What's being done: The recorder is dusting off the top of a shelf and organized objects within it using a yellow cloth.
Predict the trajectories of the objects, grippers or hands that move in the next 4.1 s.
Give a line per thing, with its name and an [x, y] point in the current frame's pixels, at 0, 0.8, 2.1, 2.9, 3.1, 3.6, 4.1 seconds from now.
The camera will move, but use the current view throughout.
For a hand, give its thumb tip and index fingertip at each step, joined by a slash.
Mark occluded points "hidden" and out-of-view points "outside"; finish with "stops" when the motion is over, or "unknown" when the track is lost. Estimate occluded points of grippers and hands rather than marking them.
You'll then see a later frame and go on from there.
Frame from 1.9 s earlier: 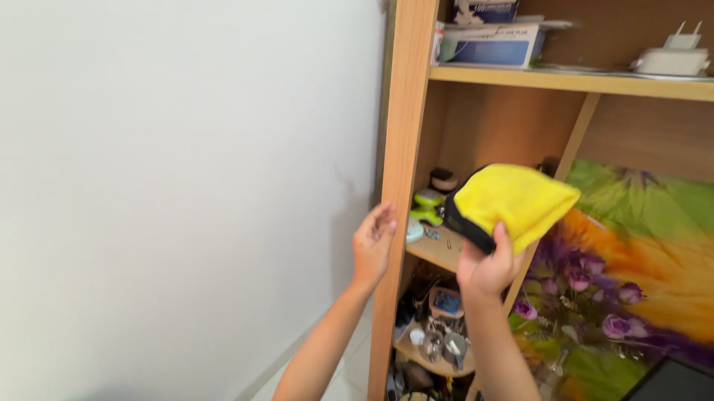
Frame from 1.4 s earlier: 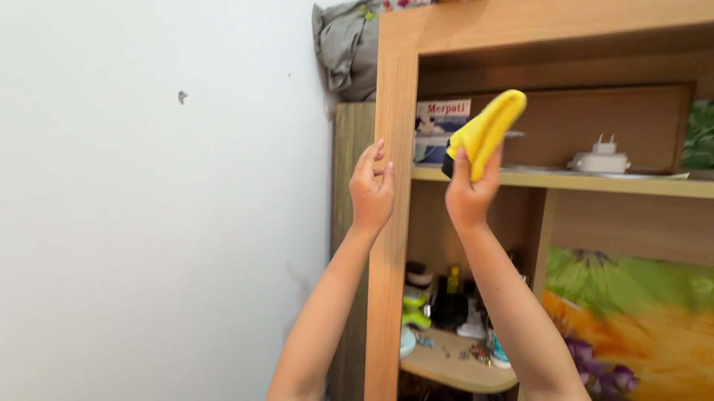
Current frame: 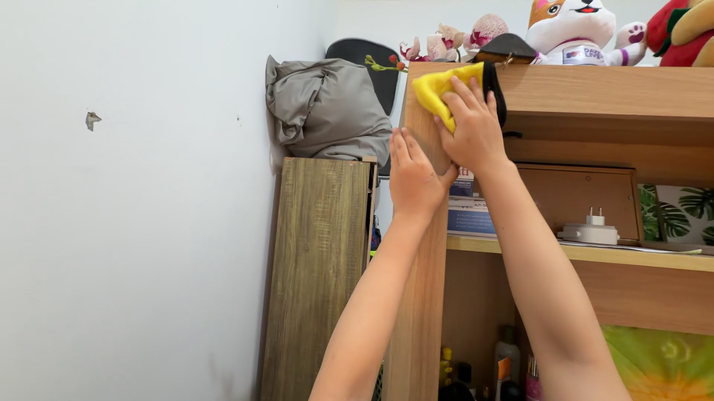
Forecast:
yellow cloth with black trim: [460, 92] [466, 89] [451, 78] [451, 70] [439, 77] [457, 72] [452, 70]
left hand: [458, 165]/[402, 128] [455, 181]/[415, 132] [454, 191]/[417, 138] [457, 189]/[419, 134] [455, 192]/[418, 137] [457, 188]/[421, 136] [458, 184]/[422, 132]
right hand: [439, 118]/[442, 94] [442, 116]/[445, 88] [442, 94]/[426, 73] [436, 75]/[426, 67] [435, 100]/[413, 84] [442, 89]/[428, 63] [439, 88]/[426, 66]

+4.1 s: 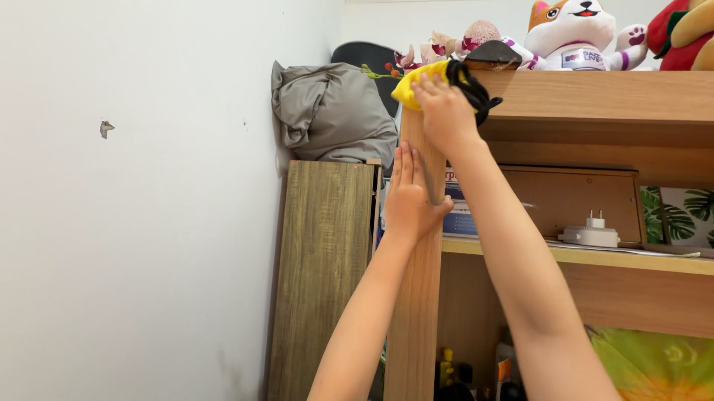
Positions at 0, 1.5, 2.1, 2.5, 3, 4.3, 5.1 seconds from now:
yellow cloth with black trim: [442, 86] [537, 98] [544, 102] [580, 92] hidden [576, 116] [578, 119]
left hand: [448, 198]/[412, 146] [442, 201]/[414, 153] [430, 199]/[409, 153] [433, 198]/[410, 151] [435, 198]/[412, 149] [428, 199]/[407, 153] [452, 187]/[430, 143]
right hand: [429, 103]/[416, 81] [518, 109]/[515, 82] [532, 118]/[523, 93] [565, 107]/[555, 75] unknown

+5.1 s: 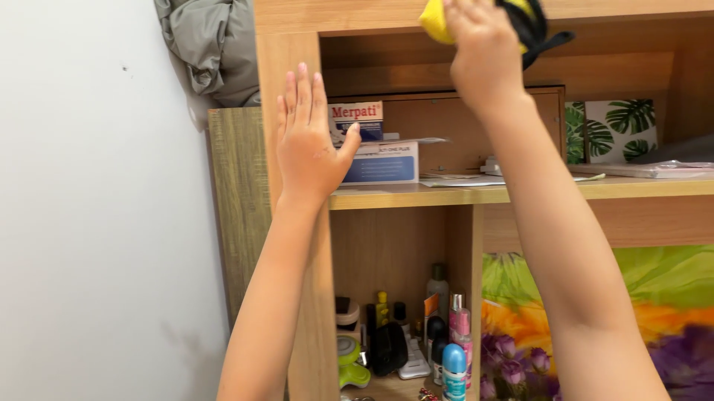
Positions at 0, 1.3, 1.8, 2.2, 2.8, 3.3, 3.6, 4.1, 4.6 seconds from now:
yellow cloth with black trim: [489, 19] [486, 18] [496, 7] outside outside outside outside outside outside
left hand: [352, 126]/[314, 74] [411, 96]/[392, 36] [409, 94]/[392, 28] [420, 89]/[393, 24] [424, 78]/[398, 14] [423, 73]/[398, 13] [418, 76]/[390, 11] [454, 81]/outside [450, 72]/outside
right hand: [474, 34]/[457, 7] [463, 27]/[447, 7] [473, 14]/outside unknown

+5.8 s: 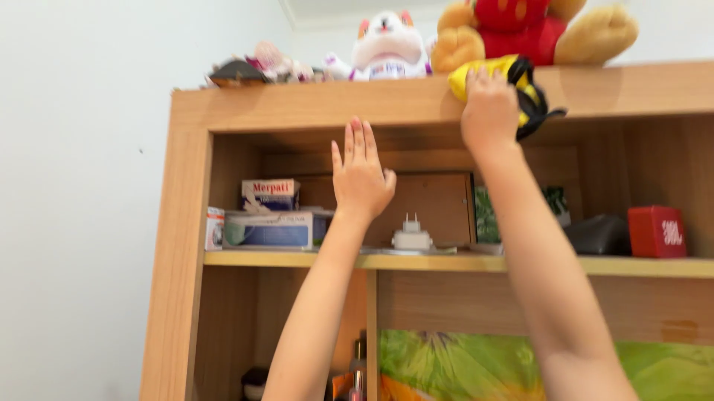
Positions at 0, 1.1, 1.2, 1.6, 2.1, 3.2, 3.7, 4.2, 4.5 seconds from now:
yellow cloth with black trim: [500, 88] [512, 104] [509, 103] [465, 118] [453, 116] [474, 111] [467, 103] [488, 108] [513, 102]
left hand: [384, 171]/[362, 123] [381, 174]/[362, 128] [381, 175]/[361, 128] [390, 179]/[380, 126] [403, 172]/[393, 118] [404, 169]/[394, 118] [409, 173]/[399, 120] stops
right hand: [477, 95]/[474, 70] [488, 115]/[481, 90] [482, 107]/[483, 83] [447, 133]/[435, 110] [435, 135]/[420, 112] [456, 127]/[439, 105] [451, 124]/[433, 103] [469, 124]/[451, 102] [485, 103]/[477, 80]

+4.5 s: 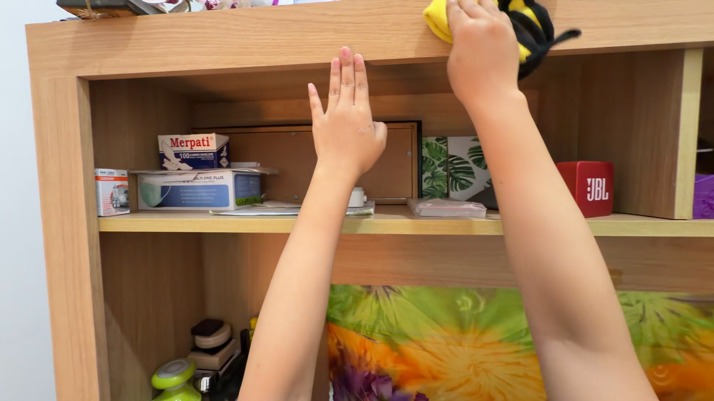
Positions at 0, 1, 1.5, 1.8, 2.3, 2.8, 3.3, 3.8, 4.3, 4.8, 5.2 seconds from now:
yellow cloth with black trim: [493, 27] [524, 24] [537, 38] [521, 40] [528, 31] [548, 23] [606, 27] [589, 20] [560, 20] outside [590, 14]
left hand: [371, 121]/[354, 54] [374, 123]/[351, 56] [376, 123]/[353, 57] [377, 124]/[354, 59] [415, 127]/[406, 61] [432, 121]/[422, 52] [432, 118]/[422, 50] [432, 118]/[422, 49] [440, 116]/[422, 52] [463, 104]/[438, 43] [473, 113]/[464, 44]
right hand: [461, 30]/outside [497, 39]/[484, 6] [508, 45]/[492, 18] [496, 59]/[477, 32] [502, 45]/[488, 18] [513, 26]/[501, 13] [579, 35]/[562, 21] [558, 40]/[544, 11] [526, 39]/[511, 20] [574, 12]/outside [557, 22]/outside

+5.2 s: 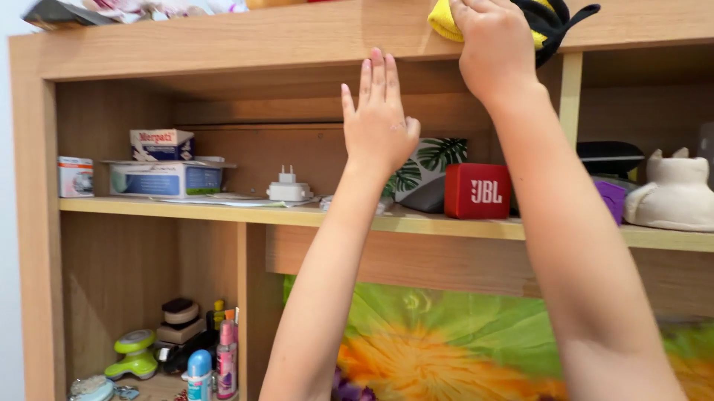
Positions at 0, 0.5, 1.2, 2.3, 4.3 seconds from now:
yellow cloth with black trim: [504, 22] [506, 37] [521, 38] [541, 28] [588, 36]
left hand: [403, 118]/[384, 53] [406, 121]/[393, 60] [412, 125]/[401, 61] [415, 125]/[400, 66] [436, 125]/[421, 53]
right hand: [474, 31]/[454, 8] [485, 53]/[460, 39] [490, 42]/[472, 27] [516, 47]/[494, 22] [514, 54]/[497, 45]

